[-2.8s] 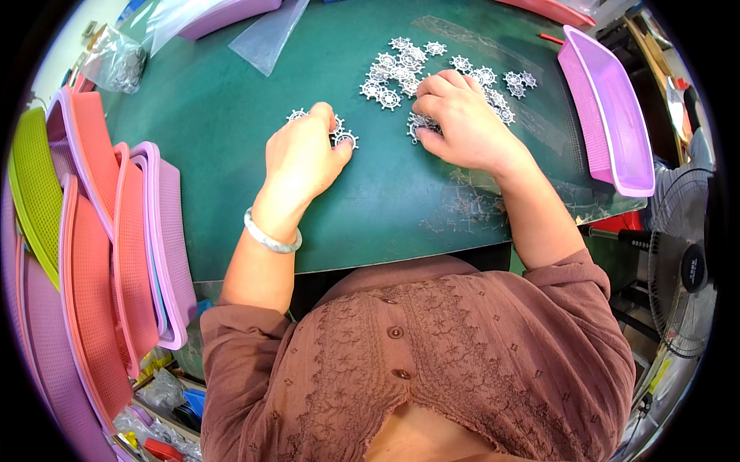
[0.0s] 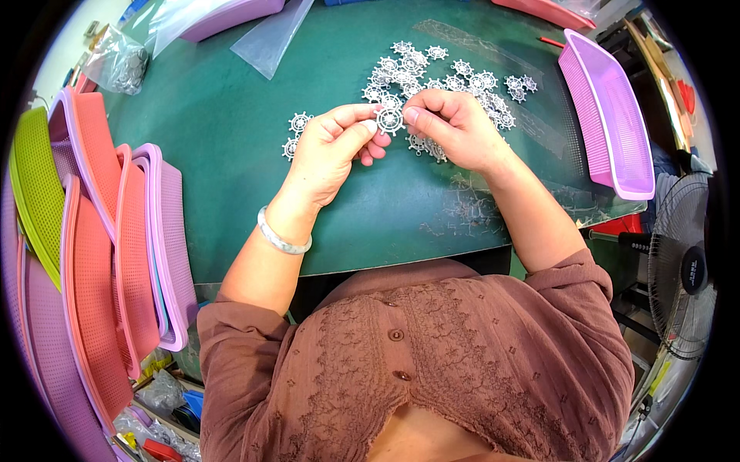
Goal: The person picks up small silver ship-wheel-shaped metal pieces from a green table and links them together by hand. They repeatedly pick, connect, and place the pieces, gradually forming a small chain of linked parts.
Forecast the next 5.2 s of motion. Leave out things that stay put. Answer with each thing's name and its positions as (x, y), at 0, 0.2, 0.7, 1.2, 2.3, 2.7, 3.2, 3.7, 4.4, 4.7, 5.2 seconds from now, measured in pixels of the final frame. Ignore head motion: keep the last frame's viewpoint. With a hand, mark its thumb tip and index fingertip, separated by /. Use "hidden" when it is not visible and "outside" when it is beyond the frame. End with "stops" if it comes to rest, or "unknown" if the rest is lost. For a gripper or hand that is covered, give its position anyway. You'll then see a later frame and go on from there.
silver ship-wheel charm: hidden hidden hidden hidden (394, 112) (379, 119) (384, 112) (385, 115) (386, 118) stops
left hand: (372, 123)/(385, 112) (371, 123)/(385, 111) (374, 125)/(382, 104) (372, 122)/(379, 98) (363, 137)/(357, 126) (368, 121)/(375, 114) (367, 114)/(376, 114) (365, 113)/(377, 119) (366, 116)/(376, 121) (369, 121)/(378, 115) (377, 129)/(374, 102)
right hand: (407, 114)/(405, 123) (407, 116)/(404, 123) (409, 116)/(406, 116) (409, 118)/(410, 113) (405, 122)/(399, 114) (395, 129)/(391, 119) (407, 112)/(400, 109) (406, 112)/(401, 112) (406, 111)/(399, 115) (407, 112)/(399, 113) (407, 114)/(398, 107)

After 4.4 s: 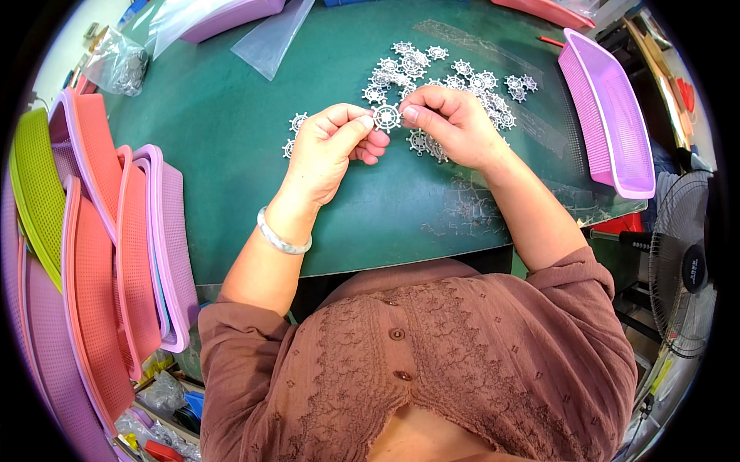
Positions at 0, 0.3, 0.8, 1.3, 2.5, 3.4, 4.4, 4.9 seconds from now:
silver ship-wheel charm: (387, 118) (389, 117) (390, 122) (388, 122) (360, 163) stops
silver ship-wheel charm: hidden hidden hidden hidden (387, 118) (389, 122) (390, 120) (392, 159)
left hand: (367, 116)/(377, 121) (370, 121)/(379, 115) (378, 129)/(375, 102) (372, 131)/(377, 106) (370, 121)/(379, 121) (372, 126)/(377, 136) (377, 130)/(376, 133) (374, 158)/(370, 157)
right hand: (407, 111)/(400, 115) (408, 112)/(400, 114) (408, 114)/(399, 108) (415, 119)/(406, 106) (409, 118)/(405, 111) (410, 119)/(405, 118) (411, 119)/(408, 112) (416, 106)/(414, 100)

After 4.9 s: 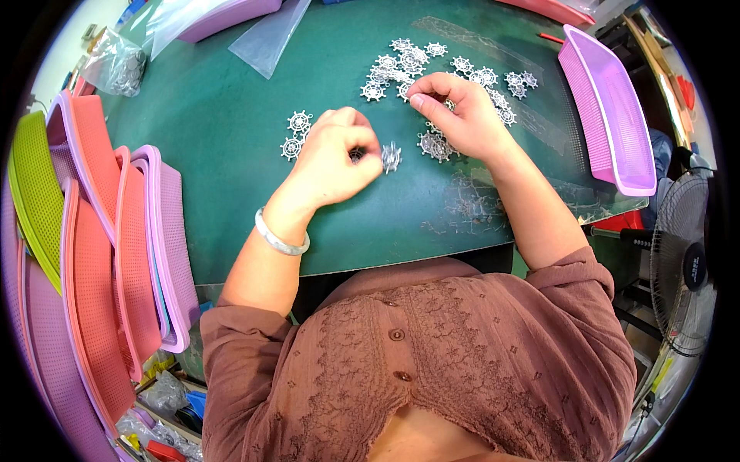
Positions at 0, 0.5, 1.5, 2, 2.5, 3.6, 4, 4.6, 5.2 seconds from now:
silver ship-wheel charm: hidden hidden (394, 111) (395, 107) (396, 104) (400, 102) (409, 106) stops
left hand: (373, 156)/(369, 155) (368, 102)/(371, 92) unknown
right hand: (415, 103)/(413, 97) (415, 102)/(411, 97) (401, 128)/(392, 106) (405, 125)/(399, 102) (406, 124)/(402, 97) (407, 119)/(406, 94) (407, 115)/(414, 99) (408, 112)/(407, 98) (408, 113)/(408, 100)

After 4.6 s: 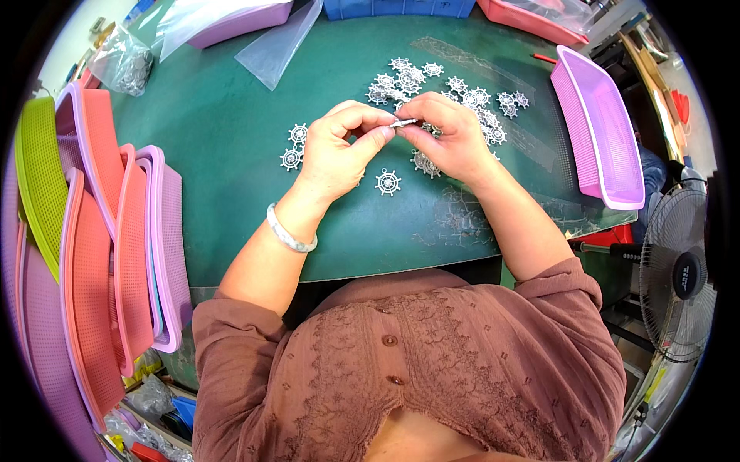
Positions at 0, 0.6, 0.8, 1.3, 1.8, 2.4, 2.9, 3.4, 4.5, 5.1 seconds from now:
silver ship-wheel charm: (404, 122) (405, 122) (405, 124) (401, 125) (398, 121) (394, 121) (388, 117) (383, 113) (390, 116) (397, 117)
left hand: (386, 134)/(391, 122) (386, 131)/(392, 120) (386, 131)/(392, 120) (390, 132)/(392, 125) (385, 129)/(387, 124) (370, 116)/(388, 120) (363, 114)/(385, 121) (361, 112)/(377, 118) (379, 122)/(383, 93) (392, 136)/(395, 108)

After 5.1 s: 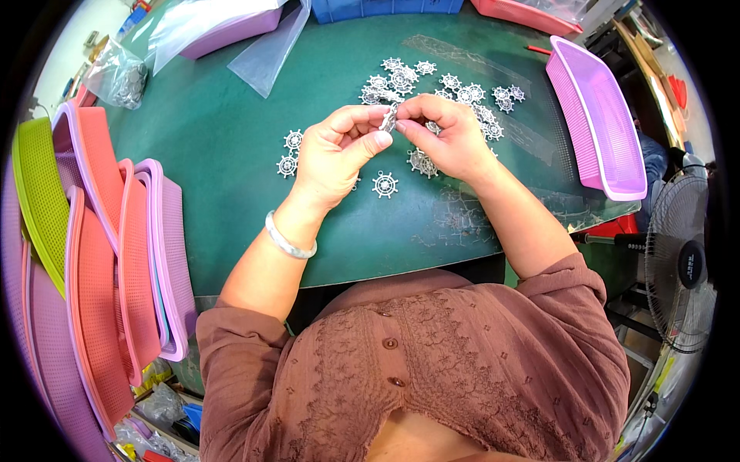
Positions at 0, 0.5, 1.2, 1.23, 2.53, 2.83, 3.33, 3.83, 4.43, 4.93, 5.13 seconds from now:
silver ship-wheel charm: (385, 185) (385, 185) (385, 185) (385, 185) (359, 171) (361, 168) (365, 164) (353, 175) (346, 185) (307, 210) (308, 213)
silver ship-wheel charm: (390, 119) (391, 122) (504, 176) (510, 177) (518, 169) stops
left hand: (386, 138)/(387, 110) (390, 142)/(392, 116) (380, 192)/(387, 153) (381, 195)/(388, 157) (356, 183)/(370, 170) (350, 178)/(371, 164) (346, 171)/(371, 187) (324, 160)/(363, 193) (334, 194)/(361, 196) (294, 209)/(308, 187) (297, 202)/(309, 186)
right hand: (402, 126)/(400, 118) (401, 127)/(398, 120) (519, 173)/(524, 174) (524, 174)/(529, 176) (383, 192)/(376, 184) (374, 193)/(371, 175) (364, 183)/(358, 161) (361, 197)/(350, 169) (361, 216)/(339, 171) (331, 173)/(334, 149) (335, 170)/(337, 152)

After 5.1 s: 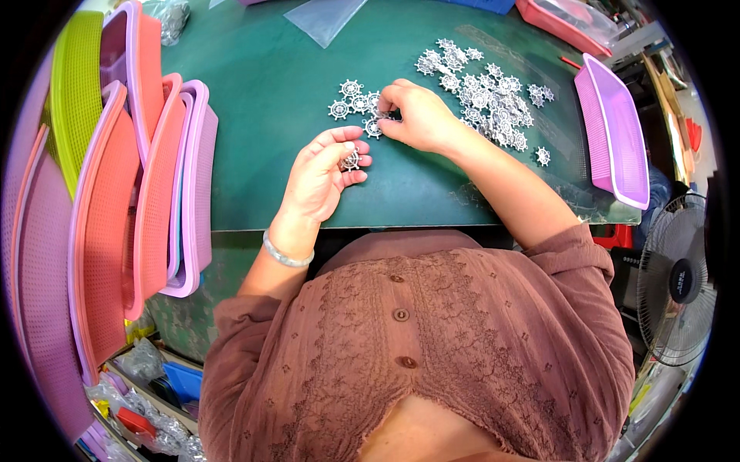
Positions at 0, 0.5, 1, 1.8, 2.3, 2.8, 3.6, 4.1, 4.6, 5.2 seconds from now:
silver ship-wheel charm: hidden (395, 130) (395, 130) (395, 130) (395, 130) (398, 130) (390, 135) (389, 137) (398, 137) (367, 136)
silver ship-wheel charm: (350, 159) (365, 155) (354, 147) (361, 150) (345, 156) (352, 173) hidden hidden (355, 157) (343, 162)
silver ship-wheel charm: (387, 114) (379, 121) (387, 130) (407, 127) (347, 156) (355, 173) hidden hidden (360, 156) (346, 162)
left hand: (348, 143)/(359, 132) (366, 133)/(370, 122) (380, 140)/(378, 136) (391, 142)/(389, 133) (343, 128)/(361, 125) (368, 138)/(375, 132) (378, 139)/(387, 129) (380, 139)/(384, 127) (392, 151)/(385, 114) (362, 145)/(365, 117)
right hand: (383, 124)/(386, 109) (395, 123)/(393, 115) (399, 130)/(391, 117) (417, 128)/(406, 120) (409, 138)/(405, 110) (405, 144)/(406, 120) (406, 146)/(404, 136) (401, 153)/(402, 137) (404, 149)/(410, 119) (401, 153)/(400, 120)

